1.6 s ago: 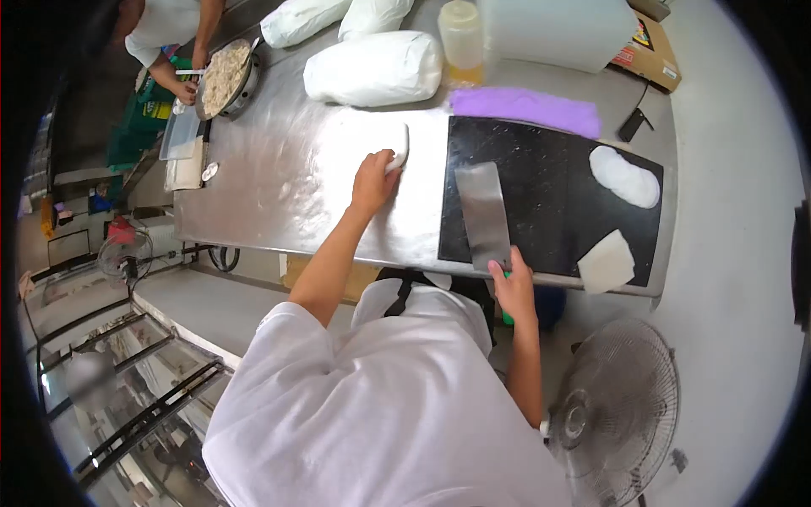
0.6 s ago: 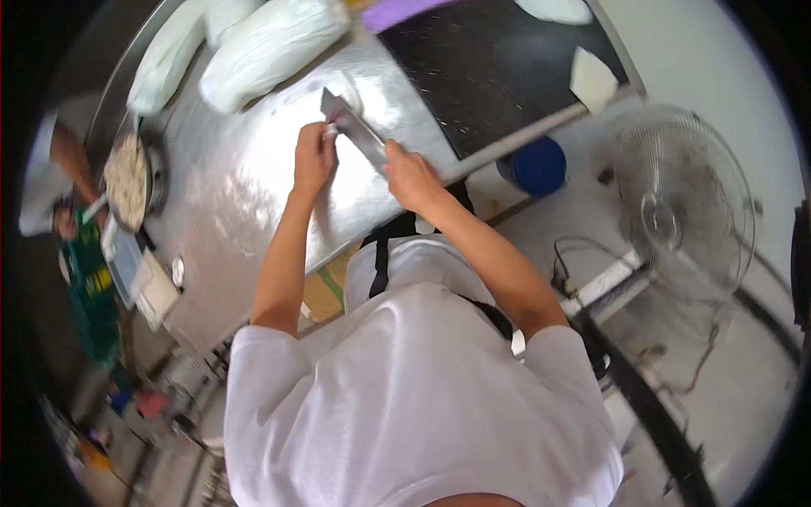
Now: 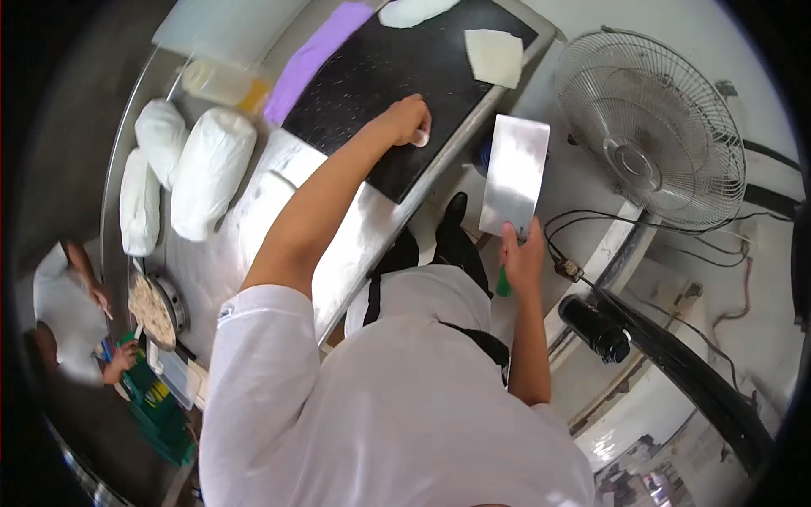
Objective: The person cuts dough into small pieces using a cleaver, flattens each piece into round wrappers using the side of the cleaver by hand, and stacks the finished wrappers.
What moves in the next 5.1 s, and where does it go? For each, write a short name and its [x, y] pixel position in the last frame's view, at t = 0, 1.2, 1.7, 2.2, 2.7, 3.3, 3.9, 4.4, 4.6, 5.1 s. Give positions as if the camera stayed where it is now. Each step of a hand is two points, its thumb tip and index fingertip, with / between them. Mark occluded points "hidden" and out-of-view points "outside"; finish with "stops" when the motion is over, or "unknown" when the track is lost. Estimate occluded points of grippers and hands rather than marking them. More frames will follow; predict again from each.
steel cleaver with green handle: [513, 184] [506, 73] [521, 180] [429, 139] [428, 126] [438, 104] [438, 106] [439, 123] [452, 107] [456, 98]
white dough piece / round wrapper: [421, 137] hidden hidden hidden hidden [436, 125] stops
left hand: [422, 131]/[428, 123] [472, 126]/[453, 97] [454, 107]/[442, 77] [455, 131]/[446, 84] [452, 130]/[458, 78] [467, 110]/[481, 62] [462, 116]/[467, 62] [466, 133]/[468, 74] [476, 116]/[474, 59] [482, 103]/[476, 48]
right hand: [505, 224]/[508, 219] [513, 89]/[516, 104] [517, 194]/[521, 210] [446, 175]/[465, 150] [437, 174]/[458, 143] [446, 146]/[469, 118] [453, 153]/[472, 123] [453, 168]/[470, 136] [468, 148]/[484, 119] [476, 130]/[489, 101]

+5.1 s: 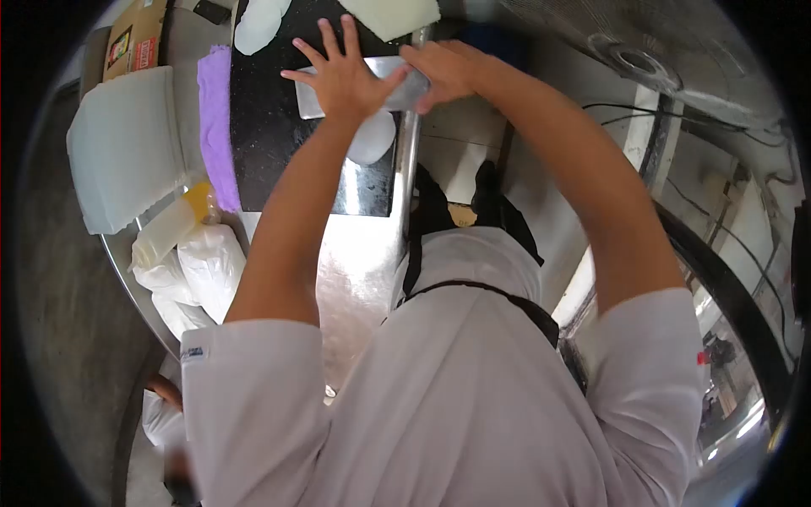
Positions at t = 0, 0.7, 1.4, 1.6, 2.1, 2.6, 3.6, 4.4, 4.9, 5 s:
steel cleaver with green handle: [374, 85] [383, 86] [376, 120] [371, 79] [372, 88] [381, 50] [398, 187] [371, 122] [325, 241] [317, 260]
white dough piece / round wrapper: [371, 137] [371, 137] [371, 137] [371, 137] [371, 137] [371, 137] [272, 114] [251, 36] hidden hidden
left hand: [407, 69]/[355, 14] [416, 69]/[363, 12] [405, 108]/[383, 43] [401, 70]/[388, 2] [405, 81]/[395, 13] [362, 118]/[400, 87] [262, 117]/[255, 114] [227, 93]/[205, 93] [309, 290]/[300, 281] [310, 283]/[301, 279]
right hand: [419, 105]/[414, 61] [425, 115]/[419, 69] [414, 153]/[412, 107] [399, 122]/[413, 75] [401, 131]/[416, 85] [402, 88]/[409, 60] [434, 222]/[439, 200] [418, 132]/[425, 116] [366, 233]/[360, 218] [357, 253]/[352, 242]

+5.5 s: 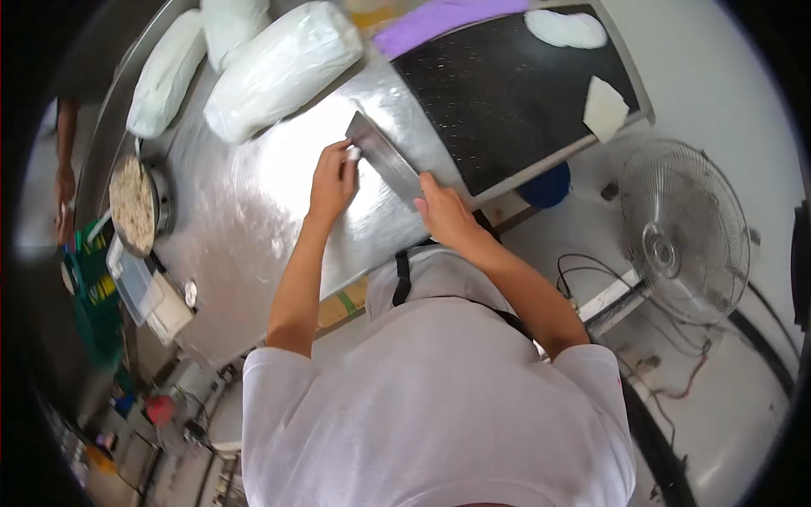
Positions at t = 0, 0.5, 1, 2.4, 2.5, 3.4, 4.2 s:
steel cleaver with green handle: [388, 161] [583, 186] [629, 147] [552, 170] [530, 159] [556, 121] [557, 138]
white dough piece / round wrapper: [354, 152] [542, 147] hidden [553, 143] stops
left hand: [354, 161]/[352, 151] [533, 142]/[538, 135] [571, 150]/[578, 112] [571, 88]/[550, 60] [557, 156]/[564, 113] [569, 135]/[600, 100] [568, 156]/[598, 120]
right hand: [424, 201]/[429, 191] [570, 217]/[573, 217] [627, 169]/[619, 169] [549, 202]/[549, 195] [531, 188]/[537, 176] [550, 158]/[570, 148] [549, 178]/[570, 162]

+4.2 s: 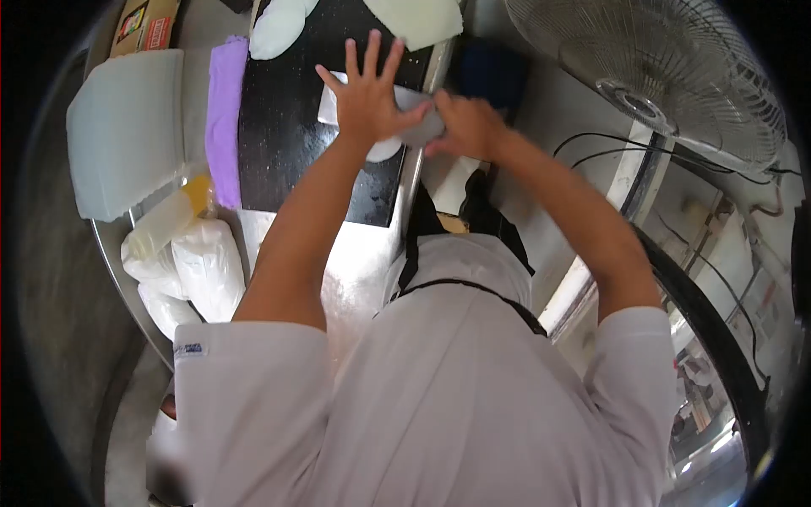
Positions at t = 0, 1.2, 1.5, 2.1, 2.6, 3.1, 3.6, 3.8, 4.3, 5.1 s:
steel cleaver with green handle: [395, 112] [396, 114] [392, 110] [398, 87] [407, 76] [388, 84] [390, 94] [411, 62] [412, 160] [380, 201]
left hand: [426, 110]/[408, 45] [428, 101]/[387, 37] [423, 97]/[377, 33] [433, 72]/[376, 9] [440, 65]/outside [415, 85]/[412, 7] [420, 100]/[422, 19] [415, 59]/outside [369, 128]/[385, 124] [263, 54]/[255, 47]
right hand: [430, 153]/[439, 108] [436, 141]/[438, 95] [429, 145]/[430, 97] [435, 114]/[434, 69] [439, 107]/[443, 66] [407, 123]/[429, 78] [416, 139]/[434, 93] [414, 74]/[425, 40] [419, 186]/[426, 156] [418, 234]/[428, 213]

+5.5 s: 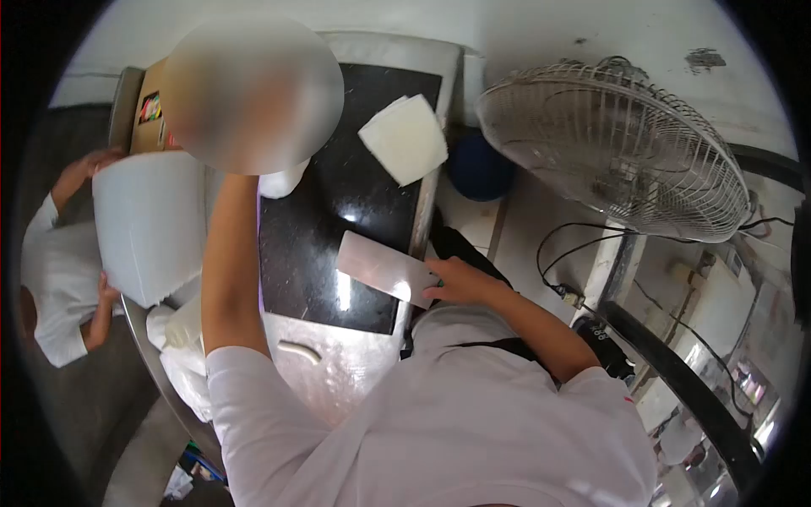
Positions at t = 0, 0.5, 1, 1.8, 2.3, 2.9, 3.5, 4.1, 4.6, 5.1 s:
steel cleaver with green handle: [390, 271] [410, 248] [428, 269] [428, 244] [374, 119] [369, 129] stops
stack of round white wrappers: [283, 179] [316, 127] [318, 155] [315, 151] [272, 151] [259, 361] [405, 330] [404, 343] [351, 358] [354, 387]
left hand: [293, 90]/[294, 62] [312, 81]/[313, 70] [303, 79]/[313, 63] [292, 90]/[297, 82] [215, 110]/[218, 89] [212, 280]/[211, 258] [286, 299]/[275, 261] [316, 339]/[304, 311] [260, 339]/[251, 312] [313, 427]/[297, 396]
right hand: [427, 296]/[430, 274] [441, 277]/[435, 257] [444, 300]/[454, 278] [437, 284]/[446, 264] [371, 149]/[399, 131] [318, 226]/[336, 189] [421, 265]/[413, 234] [426, 305]/[417, 272] [391, 329]/[386, 293] [359, 310]/[344, 284]

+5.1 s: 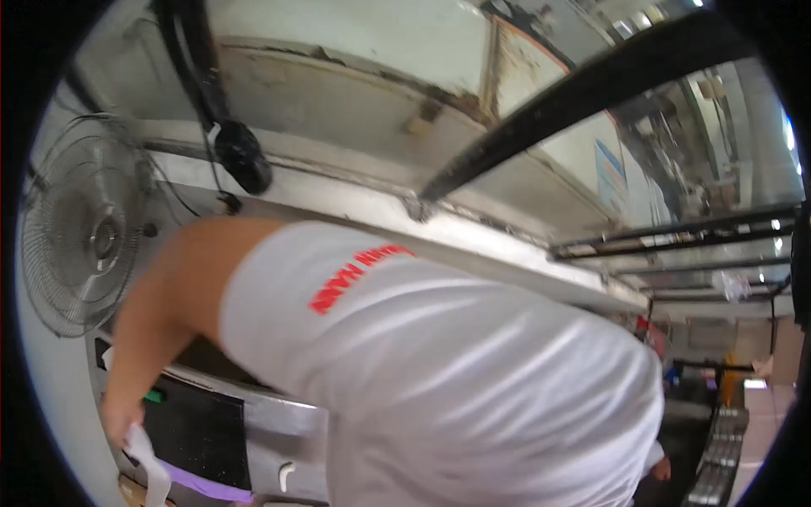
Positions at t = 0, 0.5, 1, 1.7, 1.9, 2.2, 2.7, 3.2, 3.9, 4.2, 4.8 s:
steel cleaver with green handle: [150, 395] [150, 395] [150, 395] [150, 395] [150, 395] [150, 395] [150, 395] [128, 391] [190, 437] [195, 436] [159, 405]
thin white dough rope: [285, 474] [285, 474] [285, 474] [285, 474] [285, 474] [285, 474] [285, 474] [285, 483] [204, 465] [199, 470] [191, 471]
stack of round white wrappers: [151, 469] hidden hidden [317, 484] outside outside stops
small white dough piece: hidden hidden hidden hidden hidden hidden hidden hidden hidden [212, 466] [190, 418]
left hand: [169, 506]/[155, 499] [154, 438]/[146, 432] [158, 446]/[154, 445] outside outside outside outside [277, 465]/[283, 485] [221, 464]/[215, 470] [218, 465]/[212, 471] [195, 425]/[186, 416]
right hand: [160, 440]/[147, 442] [194, 425]/[175, 423] [191, 407]/[172, 406] [286, 489]/[280, 493] outside outside [168, 392]/[157, 385] [146, 395]/[129, 385] [175, 424]/[171, 413] [182, 428]/[178, 420] [165, 392]/[161, 382]

